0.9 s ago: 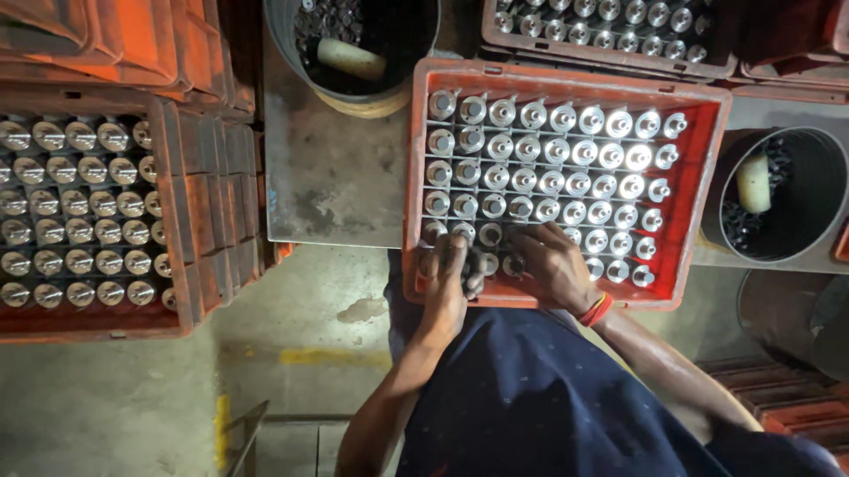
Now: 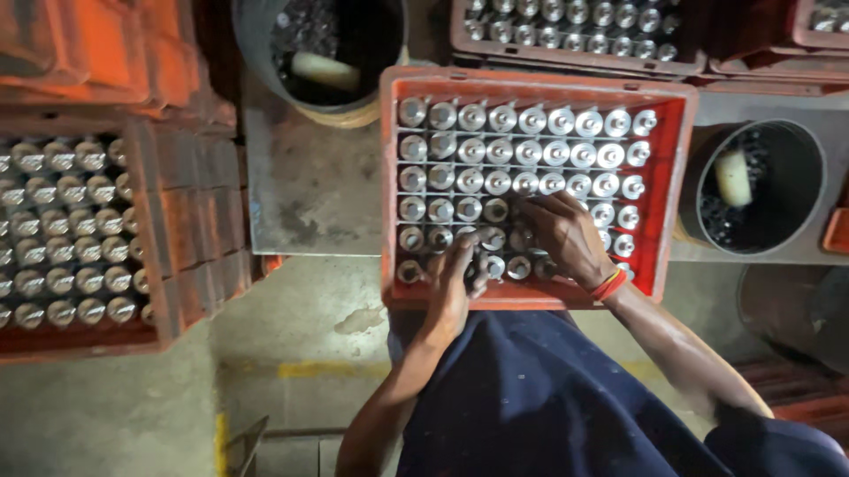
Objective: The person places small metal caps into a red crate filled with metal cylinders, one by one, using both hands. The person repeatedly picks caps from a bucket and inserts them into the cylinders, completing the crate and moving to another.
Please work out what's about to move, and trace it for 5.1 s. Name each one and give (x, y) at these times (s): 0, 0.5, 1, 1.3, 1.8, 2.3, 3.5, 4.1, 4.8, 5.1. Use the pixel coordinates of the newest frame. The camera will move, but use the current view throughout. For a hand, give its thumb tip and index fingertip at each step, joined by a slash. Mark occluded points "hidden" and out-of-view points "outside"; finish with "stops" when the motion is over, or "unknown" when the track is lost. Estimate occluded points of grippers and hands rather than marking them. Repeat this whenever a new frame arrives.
handful of small dark caps: (472, 269) (478, 268) (511, 267) (488, 260) (521, 262) (507, 265) hidden hidden hidden hidden
handful of small dark caps: hidden hidden hidden hidden hidden hidden hidden (737, 191) (487, 271) (473, 265)
left hand: (472, 244)/(487, 232) (466, 248)/(476, 244) (513, 249)/(515, 238) (478, 237)/(484, 234) (522, 252)/(521, 229) (509, 253)/(519, 230) (482, 275)/(487, 272) (503, 271)/(504, 269) (470, 240)/(492, 238) (473, 237)/(483, 238)
right hand: (525, 234)/(517, 207) (520, 268)/(521, 236) (534, 256)/(529, 236) (552, 227)/(539, 206) (549, 254)/(543, 234) (541, 268)/(536, 236) (654, 206)/(666, 173) (752, 168)/(731, 175) (512, 245)/(510, 236) (583, 248)/(584, 232)

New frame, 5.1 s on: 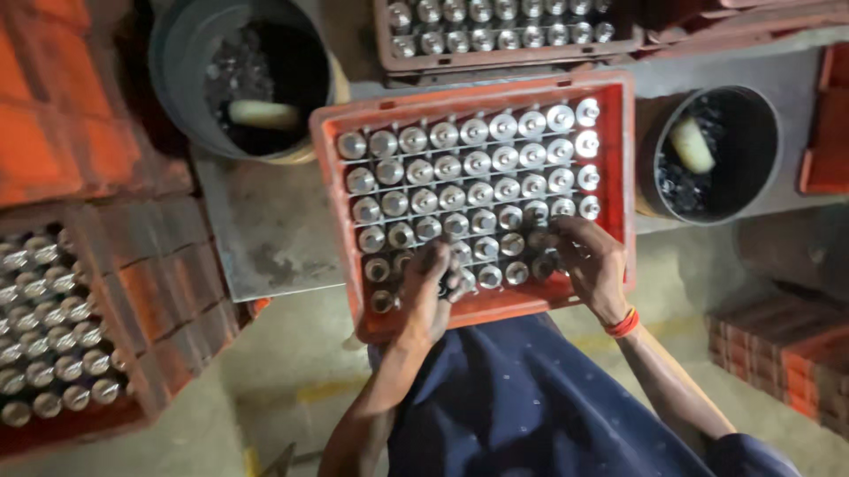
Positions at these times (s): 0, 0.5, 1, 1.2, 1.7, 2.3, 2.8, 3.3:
handful of small dark caps: (447, 276) (489, 267) (488, 267) (501, 261) (492, 273) (506, 270) (541, 264) (501, 274)
left hand: (442, 248)/(453, 247) (504, 255)/(504, 248) (477, 238)/(488, 242) (517, 242)/(523, 234) (478, 244)/(488, 250) (495, 243)/(517, 242) (520, 243)/(523, 233) (487, 242)/(498, 257)
right hand: (552, 239)/(550, 223) (534, 272)/(533, 237) (557, 226)/(547, 201) (551, 246)/(547, 215) (551, 265)/(550, 233) (583, 227)/(577, 210) (556, 254)/(554, 232) (598, 244)/(591, 225)

